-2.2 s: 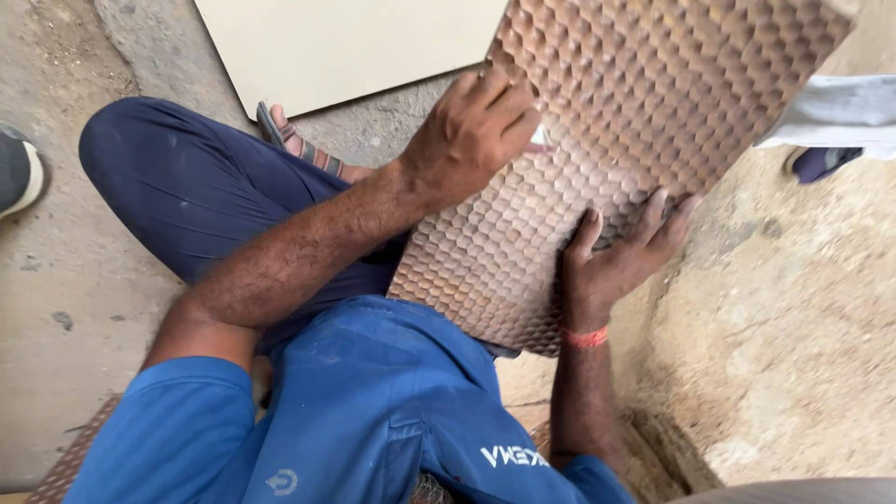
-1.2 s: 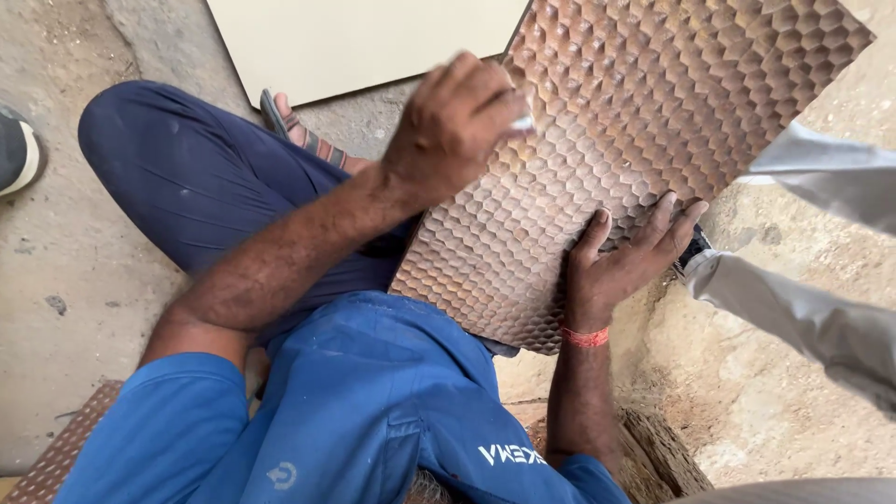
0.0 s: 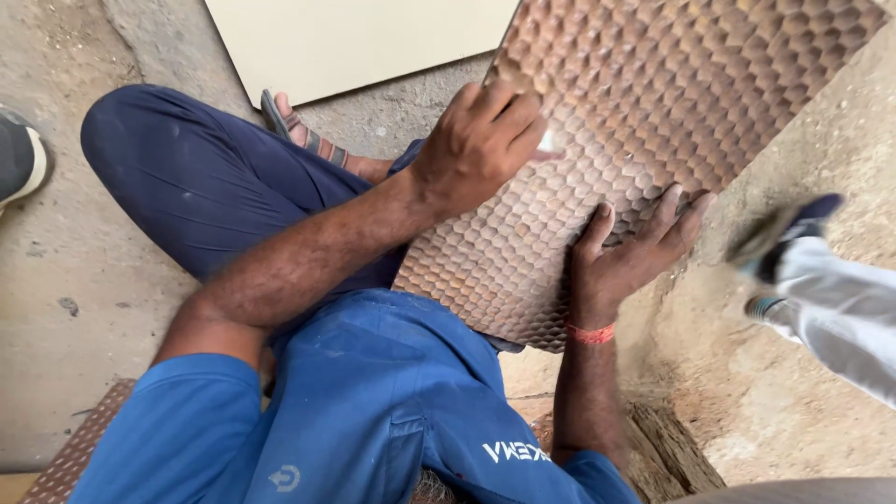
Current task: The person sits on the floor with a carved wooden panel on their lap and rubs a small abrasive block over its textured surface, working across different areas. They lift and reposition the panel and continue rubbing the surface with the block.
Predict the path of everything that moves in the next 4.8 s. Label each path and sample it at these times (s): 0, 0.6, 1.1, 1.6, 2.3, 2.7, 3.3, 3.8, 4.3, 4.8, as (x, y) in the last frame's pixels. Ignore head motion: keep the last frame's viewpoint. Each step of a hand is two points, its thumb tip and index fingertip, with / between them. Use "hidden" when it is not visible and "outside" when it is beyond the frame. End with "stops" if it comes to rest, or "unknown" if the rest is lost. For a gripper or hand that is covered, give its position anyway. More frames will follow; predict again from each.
small reddish abrasive block: (545, 146) (566, 142) (547, 149) (526, 170) (562, 162) (554, 164) (548, 159) (559, 165) (537, 174) (551, 162)
left hand: (555, 155)/(536, 118) (566, 151)/(544, 115) (557, 153)/(538, 120) (533, 178)/(519, 143) (558, 162)/(539, 134) (551, 168)/(536, 139) (552, 170)/(531, 136) (558, 170)/(542, 136) (546, 176)/(532, 141) (552, 171)/(539, 135)

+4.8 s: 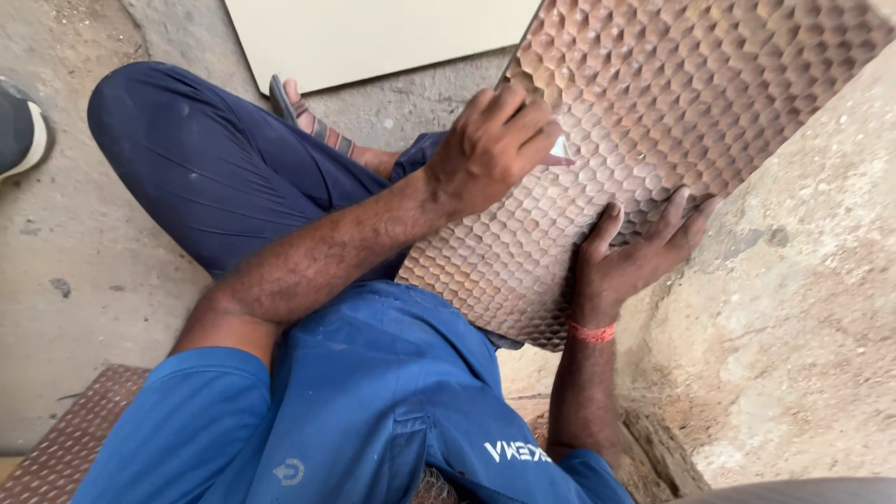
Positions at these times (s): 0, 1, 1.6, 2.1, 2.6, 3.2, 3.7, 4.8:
small reddish abrasive block: (557, 153) (535, 171) (539, 170) (555, 169) (559, 162) (537, 169) (555, 172) (548, 173)
left hand: (558, 161)/(546, 125) (541, 180)/(525, 147) (545, 183)/(533, 144) (555, 181)/(541, 143) (557, 177)/(547, 136) (543, 182)/(526, 147) (554, 179)/(536, 145) (547, 173)/(546, 141)

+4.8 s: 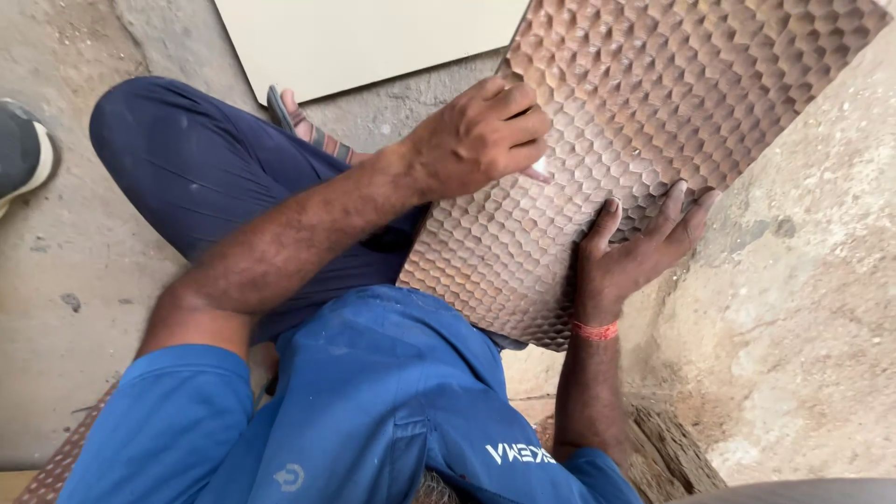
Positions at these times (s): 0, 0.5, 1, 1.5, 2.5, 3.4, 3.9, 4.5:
small reddish abrasive block: (538, 169) (551, 165) (531, 169) (521, 199) (541, 171) (490, 157) (506, 187) (523, 181)
left hand: (536, 169)/(533, 138) (552, 176)/(536, 141) (535, 174)/(521, 139) (526, 205)/(511, 175) (543, 183)/(523, 145) (513, 172)/(495, 151) (515, 190)/(497, 157) (523, 194)/(504, 156)

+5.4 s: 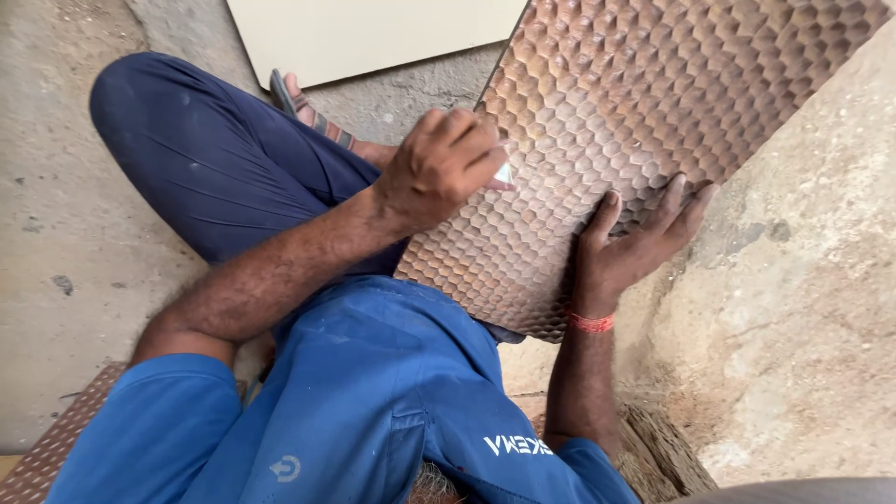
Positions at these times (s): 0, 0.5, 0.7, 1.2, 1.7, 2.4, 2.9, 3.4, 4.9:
carved honeycomb wooden panel: (630, 127) (605, 119) (603, 117) (591, 121) (580, 128) (566, 149) (538, 165) (592, 137) (564, 134)
small reddish abrasive block: (500, 176) (475, 138) (486, 154) (459, 87) (411, 42) (393, 62) (420, 91) (457, 150) (548, 213)
left hand: (507, 177)/(496, 150) (495, 153)/(490, 140) (495, 165)/(493, 142) (474, 106)/(464, 57) (422, 50)/(420, 34) (405, 67)/(402, 58) (434, 103)/(442, 92) (470, 162)/(460, 143) (463, 144)/(460, 70)
right hand: (614, 190)/(684, 178) (590, 198)/(621, 175) (586, 199)/(610, 177) (584, 198)/(609, 178) (586, 197)/(617, 179) (613, 188)/(676, 186) (597, 188)/(657, 192) (656, 152)/(709, 144) (508, 209)/(537, 201)

